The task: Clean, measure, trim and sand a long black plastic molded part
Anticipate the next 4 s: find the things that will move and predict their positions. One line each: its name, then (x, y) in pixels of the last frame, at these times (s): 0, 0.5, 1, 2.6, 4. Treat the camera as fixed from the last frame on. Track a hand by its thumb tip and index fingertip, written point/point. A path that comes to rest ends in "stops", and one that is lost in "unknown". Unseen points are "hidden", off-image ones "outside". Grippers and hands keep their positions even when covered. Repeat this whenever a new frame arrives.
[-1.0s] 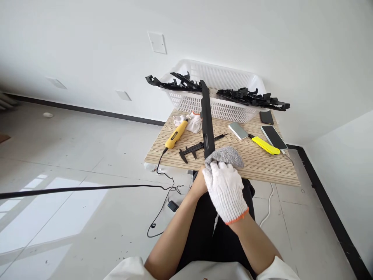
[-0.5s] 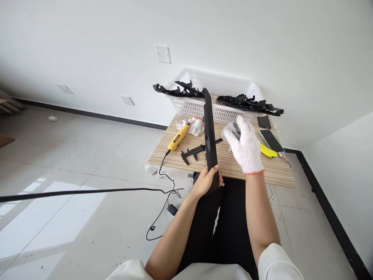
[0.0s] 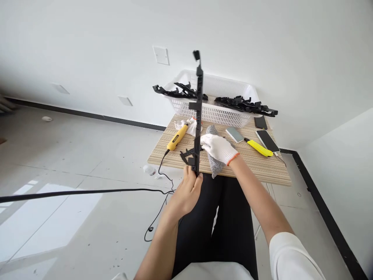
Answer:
long black plastic molded part: (199, 117) (180, 117) (171, 119) hidden (209, 132)
black caliper: (196, 152) (199, 146) (205, 122) (221, 138) (225, 162)
left hand: (201, 173)/(202, 164) (194, 171)/(183, 167) (186, 168)/(179, 167) unknown
right hand: (206, 145)/(201, 143) (209, 150)/(207, 141) (210, 128)/(211, 126) (219, 145)/(222, 144) (225, 171)/(229, 170)

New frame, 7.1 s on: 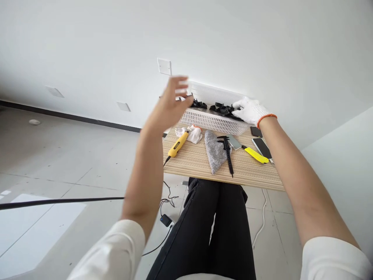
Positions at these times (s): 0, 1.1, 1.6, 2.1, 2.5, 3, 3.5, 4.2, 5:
long black plastic molded part: (232, 111) (234, 112) (243, 115) stops
long black plastic molded part: (192, 102) (188, 74) (190, 66) (175, 105) (218, 128) (211, 158) (214, 174) (211, 173) (211, 172)
black caliper: (228, 153) (228, 153) (228, 153) (228, 153) (228, 153) (234, 154) (232, 149) (245, 138) (239, 136)
left hand: (197, 98)/(189, 79) (182, 83)/(188, 78) (158, 51)/(165, 47) unknown
right hand: (235, 112)/(233, 109) (235, 103)/(236, 97) (246, 82)/(257, 48) (228, 171)/(228, 160) (212, 188)/(213, 188) (233, 172)/(233, 169) (230, 157)/(233, 154) (253, 151)/(251, 133) (252, 146)/(247, 132)

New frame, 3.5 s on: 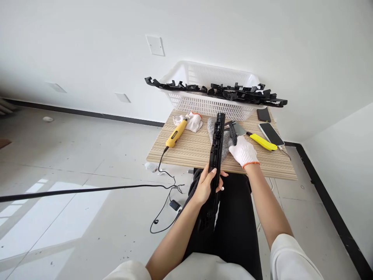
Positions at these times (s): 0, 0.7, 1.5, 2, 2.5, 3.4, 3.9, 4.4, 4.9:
black caliper: (234, 136) (247, 121) (240, 119) (241, 115) (239, 114) (237, 117) (237, 118) (237, 119) (235, 128)
right hand: (233, 146)/(237, 142) (259, 137)/(257, 116) (257, 132)/(251, 115) (261, 123)/(253, 109) (257, 123)/(250, 105) (257, 124)/(250, 112) (258, 124)/(253, 108) (254, 124)/(248, 112) (251, 132)/(250, 120)

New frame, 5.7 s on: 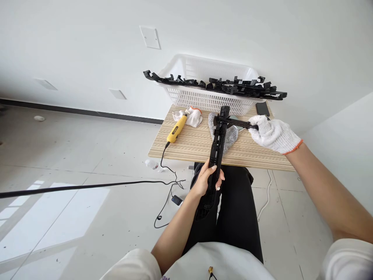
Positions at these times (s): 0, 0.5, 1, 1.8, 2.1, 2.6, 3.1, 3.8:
long black plastic molded part: (216, 156) (215, 155) (215, 155) (213, 159) (213, 148) (215, 143) (213, 140) (214, 125)
black caliper: (237, 123) (236, 122) (240, 120) (199, 134) (201, 118) (200, 119) (198, 116) (203, 93)
left hand: (216, 165)/(221, 162) (215, 165)/(220, 163) (215, 165)/(221, 162) (219, 168)/(218, 162) (221, 168)/(222, 155) (219, 166)/(224, 156) (216, 163)/(221, 157) (211, 166)/(213, 150)
right hand: (252, 128)/(251, 119) (251, 129)/(250, 118) (254, 130)/(251, 123) (218, 143)/(203, 138) (217, 127)/(202, 119) (218, 130)/(206, 122) (216, 125)/(202, 118) (219, 110)/(209, 93)

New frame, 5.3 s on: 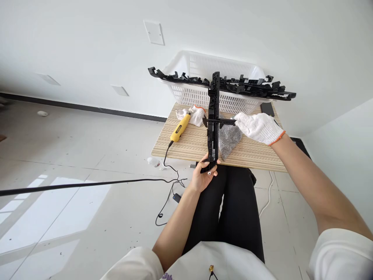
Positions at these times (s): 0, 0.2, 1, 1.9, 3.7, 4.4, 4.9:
black caliper: hidden (224, 121) (224, 123) (228, 123) (229, 124) (230, 132) (229, 139)

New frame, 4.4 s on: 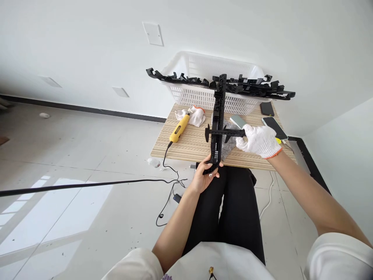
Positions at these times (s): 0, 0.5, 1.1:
black caliper: (229, 132) (228, 139) (229, 141)
right hand: (240, 135)/(246, 133) (240, 142)/(244, 139) (237, 142)/(243, 140)

